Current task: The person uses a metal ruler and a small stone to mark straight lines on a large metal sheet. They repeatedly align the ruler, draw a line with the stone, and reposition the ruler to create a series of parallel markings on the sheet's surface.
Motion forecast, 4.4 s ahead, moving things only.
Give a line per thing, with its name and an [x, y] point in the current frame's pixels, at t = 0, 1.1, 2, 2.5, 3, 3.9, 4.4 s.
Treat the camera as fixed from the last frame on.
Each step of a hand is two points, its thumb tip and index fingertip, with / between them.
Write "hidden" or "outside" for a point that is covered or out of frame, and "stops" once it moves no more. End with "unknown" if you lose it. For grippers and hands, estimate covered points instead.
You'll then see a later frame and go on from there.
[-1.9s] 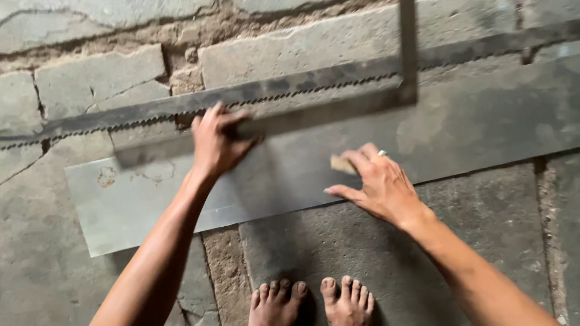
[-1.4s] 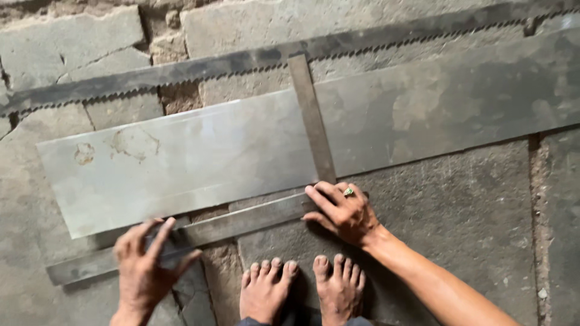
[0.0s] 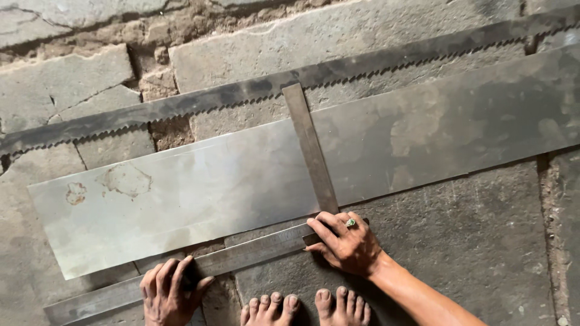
L-shaped metal ruler: [254, 251] [253, 251] [264, 247] [273, 242] [277, 240] stops
small flat marking stone: [311, 240] [313, 243] [312, 237] [307, 234] [307, 235] [348, 209] [370, 196]
left hand: [211, 273]/[188, 254] [216, 276]/[181, 246] [317, 199]/[302, 137] [318, 198]/[303, 136] [317, 197]/[303, 136] [318, 198]/[303, 136] [317, 194]/[303, 144]
right hand: [309, 247]/[312, 219] [313, 250]/[315, 222] [311, 242]/[309, 214] [309, 238]/[307, 211] [309, 237]/[306, 210] [322, 131]/[311, 91] [365, 213]/[373, 186]

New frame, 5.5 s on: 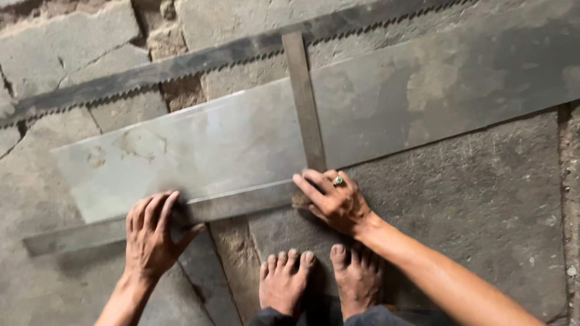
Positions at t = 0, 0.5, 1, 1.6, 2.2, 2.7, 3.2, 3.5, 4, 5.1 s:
L-shaped metal ruler: [240, 204] [248, 208] [248, 209] [266, 201] [276, 197] [277, 200] [245, 204] [287, 228] [305, 231] [304, 147]
small flat marking stone: [301, 201] [306, 207] [305, 207] [305, 201] [331, 92] [303, 148] [280, 194] [329, 218] [348, 217] [318, 201]
long metal sheet: [340, 114] [340, 114] [340, 114] [340, 114] [340, 114] [340, 114] [338, 116] [289, 127] [270, 126] [270, 126]
left hand: [200, 225]/[178, 194] [208, 227]/[183, 201] [208, 227]/[183, 200] [268, 183]/[252, 144] [314, 166]/[303, 92] [312, 159]/[306, 95] [242, 103]/[207, 65] [200, 111]/[162, 67] [205, 225]/[201, 198] [234, 175]/[231, 148]
right hand: [308, 202]/[296, 175] [315, 209]/[305, 181] [312, 213]/[305, 183] [309, 204]/[300, 174] [330, 105]/[332, 71] [349, 191]/[332, 146] [303, 194]/[282, 168] [360, 232]/[345, 206] [353, 241]/[353, 205] [336, 192]/[313, 171]

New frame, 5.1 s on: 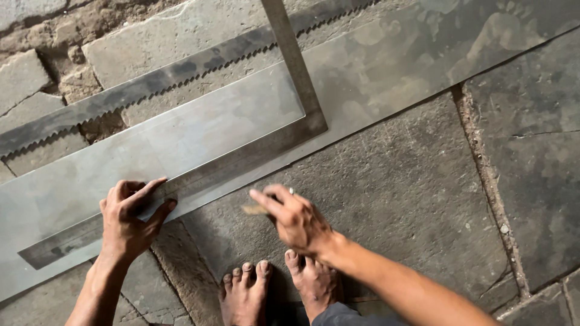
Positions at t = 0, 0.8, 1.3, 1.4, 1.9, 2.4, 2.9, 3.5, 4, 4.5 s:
L-shaped metal ruler: [243, 161] [247, 157] [247, 159] [248, 160] [251, 155] [256, 157] [256, 157] [254, 157] stops
small flat marking stone: [256, 209] [265, 172] [265, 173] [268, 172] [272, 233] [273, 212] [281, 165] [260, 174] [241, 182] hidden
left hand: [176, 201]/[167, 175] [179, 199]/[171, 175] [179, 202]/[172, 178] [180, 203]/[172, 179] [181, 198]/[174, 176] [185, 200]/[177, 175] [186, 201]/[177, 176] [187, 197]/[178, 173] [187, 197]/[180, 175] [188, 192]/[179, 168]
right hand: [272, 197]/[245, 182] [264, 179]/[265, 164] [263, 178]/[264, 162] [267, 178]/[270, 164] [272, 240]/[276, 226] [274, 219]/[275, 204] [278, 170]/[279, 153] [294, 227]/[300, 217] [235, 183]/[232, 165] [259, 213]/[274, 201]

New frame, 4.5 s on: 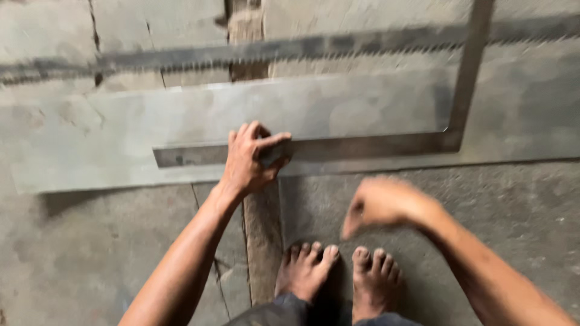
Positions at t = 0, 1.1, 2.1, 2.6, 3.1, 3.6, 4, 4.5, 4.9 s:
L-shaped metal ruler: [364, 147] [267, 207] [281, 215] [295, 208] [300, 209] [314, 206] [295, 208] [294, 207] [329, 235]
small flat marking stone: hidden [316, 210] [338, 213] [349, 215] [350, 215] [401, 191] [366, 199] [328, 207] [369, 233]
long metal sheet: [308, 120] [308, 120] [308, 120] [308, 120] [308, 120] [308, 120] [308, 120] [355, 123] [341, 129]
left hand: [287, 159]/[289, 134] [228, 212]/[206, 184] [322, 191]/[326, 139] [243, 224]/[225, 188] [250, 219]/[234, 191] [311, 197]/[311, 161] [365, 183]/[368, 133] [294, 86]/[273, 49] [211, 92]/[190, 57]
right hand: [343, 204]/[359, 198] [304, 211]/[307, 182] [359, 207]/[356, 164] [342, 214]/[344, 184] [356, 220]/[356, 191] [398, 198]/[402, 174] [404, 204]/[402, 168] [350, 210]/[335, 181] [373, 261]/[386, 227]

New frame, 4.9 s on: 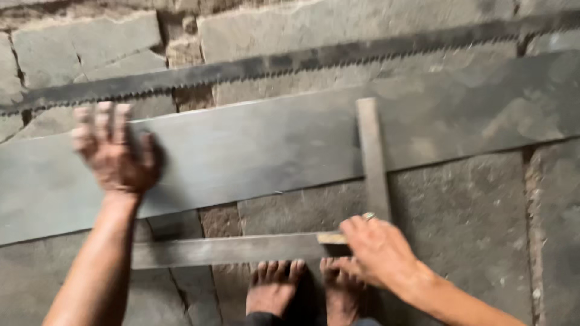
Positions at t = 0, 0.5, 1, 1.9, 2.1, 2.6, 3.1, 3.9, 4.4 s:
L-shaped metal ruler: [295, 246] [333, 188] [341, 155] [343, 158] [342, 157] [343, 158] [342, 158] [342, 156] [333, 86]
small flat marking stone: [332, 239] [381, 178] [406, 186] [328, 181] [327, 179] [335, 178] [344, 176] [337, 262] [323, 232]
left hand: [153, 118]/[126, 86] [248, 217]/[238, 195] [262, 179]/[258, 158] [262, 182]/[256, 160] [262, 183]/[256, 159] [259, 183]/[253, 159] [258, 183]/[253, 160] [262, 182]/[255, 161] [255, 114]/[244, 92]
right hand: [338, 266]/[347, 231] [376, 188]/[382, 164] [395, 180]/[394, 162] [328, 188]/[333, 176] [327, 187]/[331, 174] [321, 230]/[326, 222] [344, 183]/[350, 171] [345, 261]/[343, 246] [323, 235]/[326, 225]

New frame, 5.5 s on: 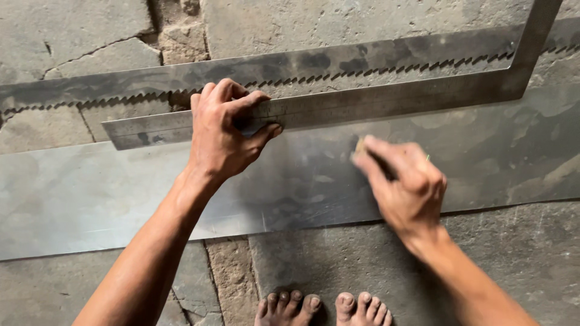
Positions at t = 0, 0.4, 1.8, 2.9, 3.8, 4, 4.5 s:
L-shaped metal ruler: [390, 101] [385, 102] [394, 102] [400, 97] [271, 239] [275, 239] [278, 242]
small flat marking stone: [361, 146] [358, 134] [345, 229] [373, 128] [335, 235] [339, 239] [338, 241]
left hand: [279, 132]/[267, 102] [276, 134]/[264, 103] [277, 132]/[265, 102] [282, 128]/[270, 97] [198, 270]/[172, 234] [212, 257]/[188, 233] [212, 260]/[186, 238]
right hand: [359, 161]/[366, 147] [356, 147]/[366, 129] [349, 236]/[347, 218] [364, 126]/[377, 116] [332, 247]/[339, 219] [336, 243]/[344, 219] [337, 248]/[344, 222]

